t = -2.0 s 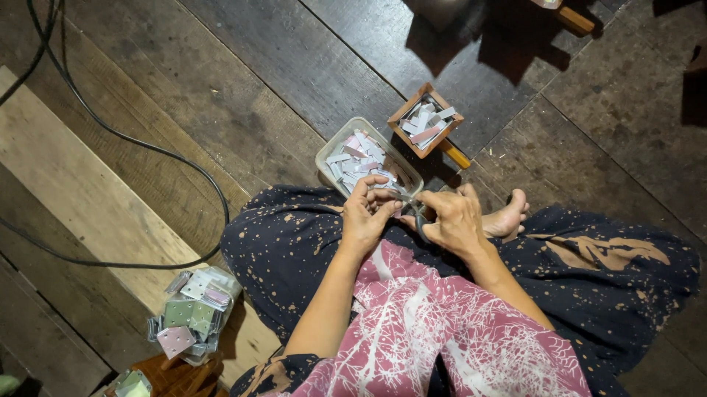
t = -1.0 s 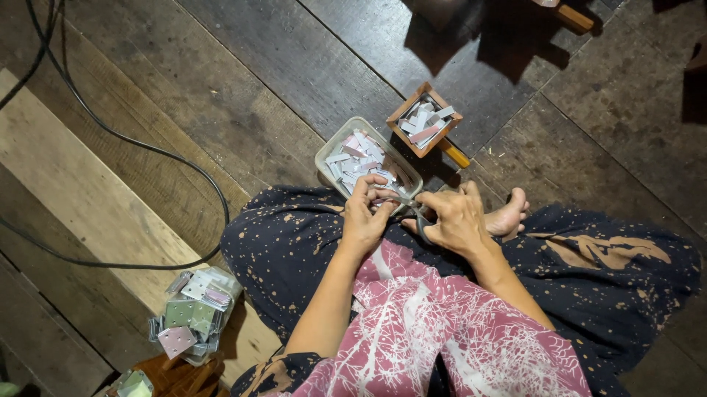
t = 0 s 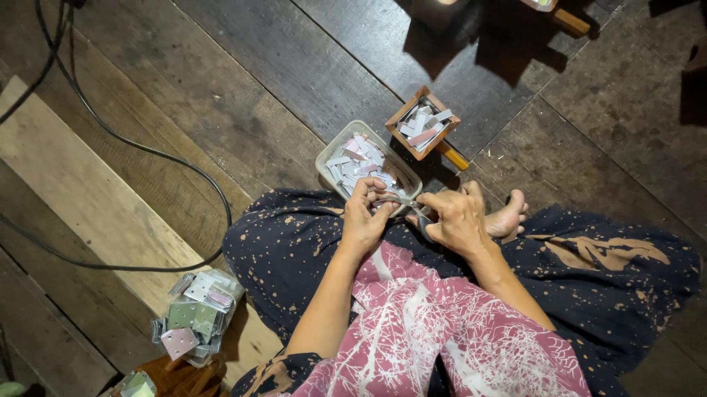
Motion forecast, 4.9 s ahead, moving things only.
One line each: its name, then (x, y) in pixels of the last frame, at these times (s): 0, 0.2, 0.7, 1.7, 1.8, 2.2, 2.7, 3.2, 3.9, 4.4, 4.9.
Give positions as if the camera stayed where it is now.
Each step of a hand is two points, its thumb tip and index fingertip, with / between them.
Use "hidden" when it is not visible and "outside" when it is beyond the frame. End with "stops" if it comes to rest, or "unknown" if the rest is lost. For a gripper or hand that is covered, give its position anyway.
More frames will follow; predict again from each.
dark-handled scissors: (416, 210) (420, 206) (435, 196) (437, 190) (438, 191) (443, 187) (442, 188) (439, 193) (436, 205) (422, 203) (416, 210)
wooden holder filled with paper strips: (422, 125) (422, 125) (422, 125) (425, 113) (422, 109) (350, 3) outside outside stops
wooden holder with pink and orange lining: hidden outside outside outside outside outside outside outside (435, 75) (421, 137) (406, 148)
small pink paper strip: (388, 198) (388, 193) (415, 120) hidden hidden hidden hidden hidden hidden hidden hidden
left hand: (395, 204)/(384, 187) (398, 197)/(386, 182) (412, 129)/(423, 113) (425, 147)/(413, 86) (416, 138)/(409, 83) (359, 41)/outside outside (452, 14)/(437, 3) (437, 95)/(425, 92) (403, 148)/(408, 145) (339, 183)/(325, 162)
right hand: (426, 218)/(418, 203) (429, 214)/(422, 199) (423, 201)/(437, 187) (436, 201)/(441, 182) (433, 199)/(441, 183) (436, 195)/(442, 178) (432, 193)/(440, 178) (429, 196)/(438, 183) (427, 211)/(437, 194) (421, 217)/(425, 200) (403, 222)/(412, 201)

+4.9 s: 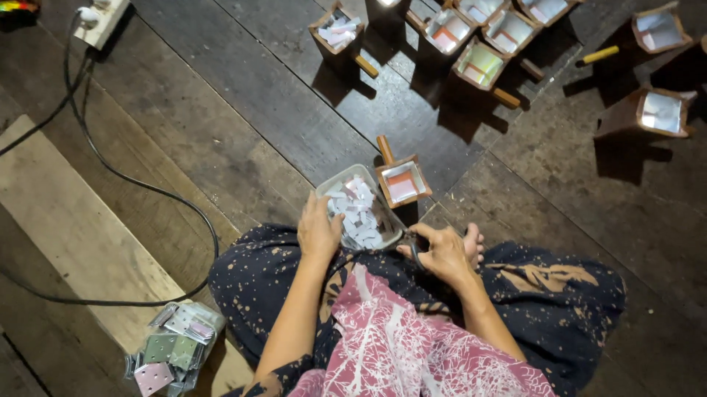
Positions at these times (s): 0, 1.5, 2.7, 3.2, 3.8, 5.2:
dark-handled scissors: (411, 240) (404, 250) (416, 240) (417, 241) (400, 252) (404, 251)
small pink and white paper strip: hidden (376, 230) (391, 242) (393, 239) (385, 238) (379, 235)
left hand: (340, 217)/(329, 199) (375, 233)/(374, 221) (385, 249)/(386, 236) (391, 248)/(380, 226) (388, 245)/(376, 225) (383, 240)/(372, 224)
right hand: (400, 251)/(407, 233) (392, 260)/(400, 243) (395, 242)/(404, 231) (395, 246)/(403, 232) (390, 265)/(401, 246) (394, 264)/(405, 247)

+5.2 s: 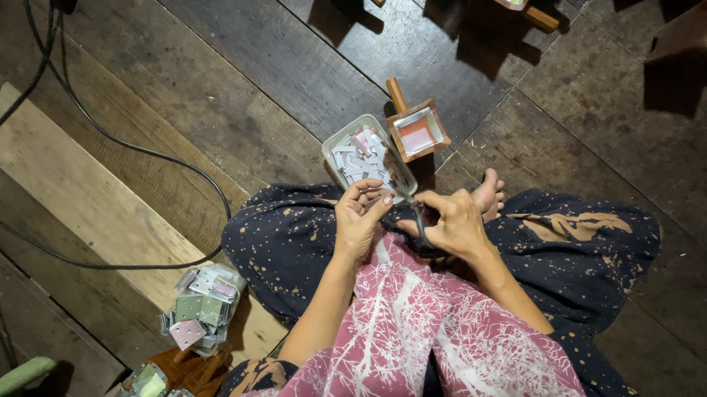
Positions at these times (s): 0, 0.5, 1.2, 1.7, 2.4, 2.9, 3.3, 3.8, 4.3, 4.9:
small pink paper strip: hidden hidden hidden hidden hidden hidden (377, 189) (389, 204) stops
left hand: (392, 199)/(380, 182) (392, 209)/(383, 183) (395, 207)/(380, 181) (392, 197)/(375, 185) (391, 178)/(390, 172) (379, 182)/(385, 166) (382, 195)/(381, 181) (394, 201)/(394, 192) (398, 203)/(397, 197) (398, 205)/(396, 200)
right hand: (405, 224)/(416, 205) (407, 227)/(415, 206) (406, 229)/(414, 209) (392, 229)/(402, 219) (410, 222)/(419, 206) (410, 220)/(421, 204) (402, 223)/(412, 205) stops

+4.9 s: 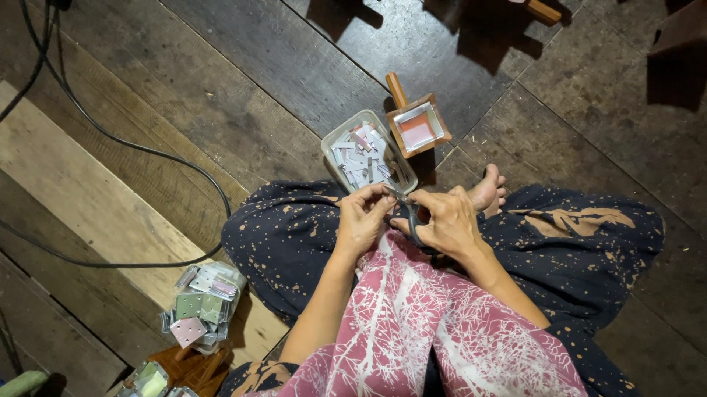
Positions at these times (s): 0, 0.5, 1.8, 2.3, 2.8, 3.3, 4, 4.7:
left hand: (398, 201)/(395, 196) (398, 198)/(395, 192) (390, 203)/(384, 185) (382, 193)/(373, 186) (389, 195)/(382, 179) (395, 201)/(384, 183) (395, 198)/(381, 183) (390, 205)/(382, 186)
right hand: (395, 222)/(410, 203) (398, 218)/(411, 204) (402, 223)/(412, 204) (400, 220)/(410, 208) (400, 220)/(412, 203) (402, 220)/(412, 202) (418, 219)/(414, 200) (406, 224)/(415, 203)

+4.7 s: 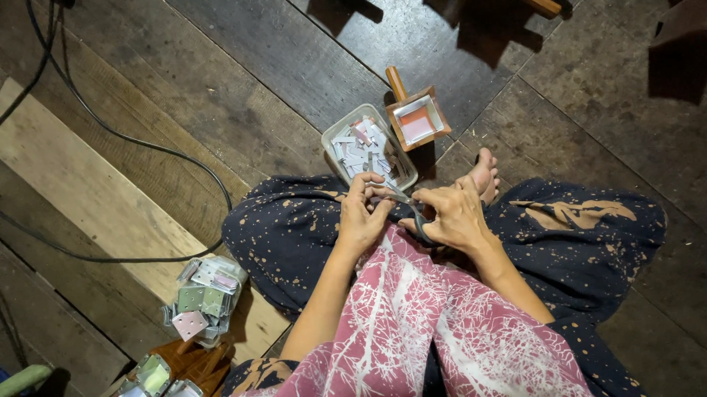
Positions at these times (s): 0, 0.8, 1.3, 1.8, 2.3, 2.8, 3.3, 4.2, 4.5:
dark-handled scissors: (412, 205) (419, 201) (445, 185) (440, 186) (438, 190) (439, 183) (414, 206) stops
small pink paper strip: (383, 193) (389, 189) (405, 124) hidden hidden hidden hidden hidden hidden
left hand: (390, 203)/(382, 183) (398, 194)/(388, 178) (397, 141)/(402, 131) (394, 179)/(389, 166) (398, 195)/(394, 184) (401, 193)/(398, 179) (396, 193)/(393, 187) (398, 200)/(398, 193) (400, 198)/(399, 194)
right hand: (406, 222)/(415, 201) (420, 213)/(421, 197) (429, 194)/(443, 178) (425, 192)/(439, 174) (417, 198)/(426, 186) (413, 197)/(424, 179) (405, 217)/(413, 198) (413, 216)/(414, 197) (414, 214)/(415, 198)

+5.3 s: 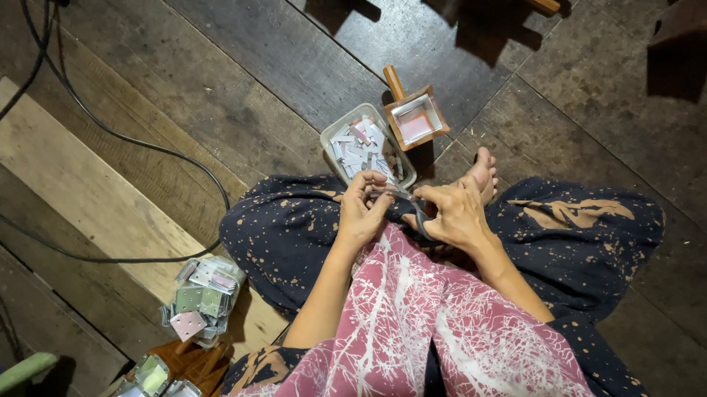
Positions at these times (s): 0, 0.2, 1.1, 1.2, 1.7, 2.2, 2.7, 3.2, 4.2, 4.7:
left hand: (390, 195)/(384, 179) (390, 196)/(383, 180) (392, 195)/(382, 181) (391, 195)/(380, 181) (378, 190)/(366, 185) (394, 195)/(384, 178) (395, 198)/(384, 183) stops
right hand: (410, 220)/(416, 197) (410, 218)/(417, 198) (409, 215)/(417, 198) (404, 216)/(412, 199) (399, 214)/(406, 204) (403, 219)/(413, 201) (416, 220)/(414, 198) (425, 219)/(413, 200) (415, 223)/(419, 202) (418, 219)/(420, 202)

